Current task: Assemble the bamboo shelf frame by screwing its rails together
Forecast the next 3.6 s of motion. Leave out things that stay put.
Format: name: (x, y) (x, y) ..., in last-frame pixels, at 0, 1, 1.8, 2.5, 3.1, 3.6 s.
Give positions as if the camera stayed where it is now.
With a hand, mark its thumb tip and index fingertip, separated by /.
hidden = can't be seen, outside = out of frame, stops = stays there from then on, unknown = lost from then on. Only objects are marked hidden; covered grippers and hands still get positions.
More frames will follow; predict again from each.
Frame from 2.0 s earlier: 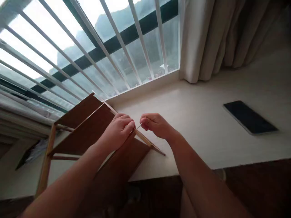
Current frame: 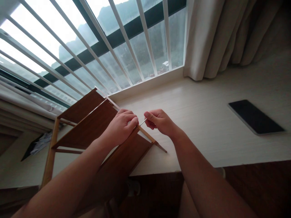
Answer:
bamboo shelf frame: (95, 139) (95, 139) (96, 139) (103, 134) (109, 134) (109, 134)
small metal hex key: (143, 122) (143, 122) (143, 122) (147, 113) hidden hidden
left hand: (138, 119)/(138, 128) (138, 118)/(139, 128) (138, 119)/(138, 128) (136, 116)/(140, 121) (15, 205)/(46, 189) outside/(50, 208)
right hand: (145, 114)/(150, 127) (144, 114)/(150, 127) (144, 114)/(150, 127) (151, 106)/(150, 118) (156, 114)/(154, 121) (157, 134)/(153, 132)

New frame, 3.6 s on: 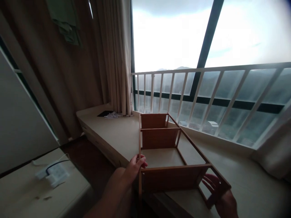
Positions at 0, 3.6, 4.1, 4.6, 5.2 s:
left hand: (145, 157)/(144, 158) (52, 196)/(53, 197) (12, 213)/(13, 211) (39, 192)/(40, 192) (148, 215)/outside

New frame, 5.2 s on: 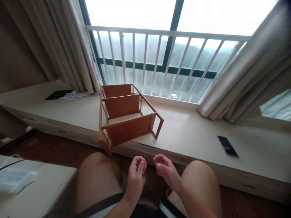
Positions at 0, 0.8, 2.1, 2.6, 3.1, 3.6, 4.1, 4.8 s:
bamboo shelf frame: (125, 114) (125, 114) (137, 108) (141, 109) (143, 109) (149, 109) (124, 113) (119, 115)
small dark screw: (146, 163) (163, 133) (154, 132) (153, 133) (153, 134) (152, 136) (152, 136) (149, 140)
left hand: (144, 160)/(145, 163) (164, 132)/(161, 134) (147, 118)/(144, 116) (151, 121)/(147, 120) (149, 122)/(146, 123) (147, 130)/(150, 127) (127, 148)/(127, 147) (119, 150)/(119, 146)
right hand: (157, 166)/(156, 161) (164, 134)/(162, 135) (155, 134)/(151, 134) (153, 135)/(152, 131) (155, 135)/(153, 135) (154, 136)/(152, 136) (153, 136)/(151, 136) (150, 141)/(148, 143)

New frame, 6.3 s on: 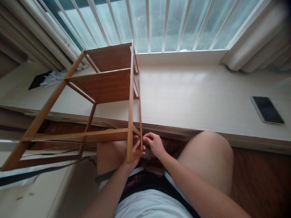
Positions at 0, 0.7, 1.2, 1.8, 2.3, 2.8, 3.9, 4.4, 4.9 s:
right hand: (145, 138)/(144, 139) (144, 138)/(145, 143) (145, 136)/(145, 144) (152, 137)/(149, 136) (157, 136)/(155, 136) (153, 135)/(154, 136) (154, 139)/(155, 139) (154, 138)/(154, 138) (153, 134)/(153, 138)

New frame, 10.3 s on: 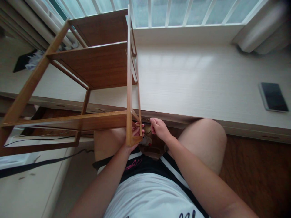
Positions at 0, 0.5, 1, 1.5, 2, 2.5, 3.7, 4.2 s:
right hand: (150, 119)/(152, 128) (152, 125)/(152, 128) (151, 124)/(150, 126) stops

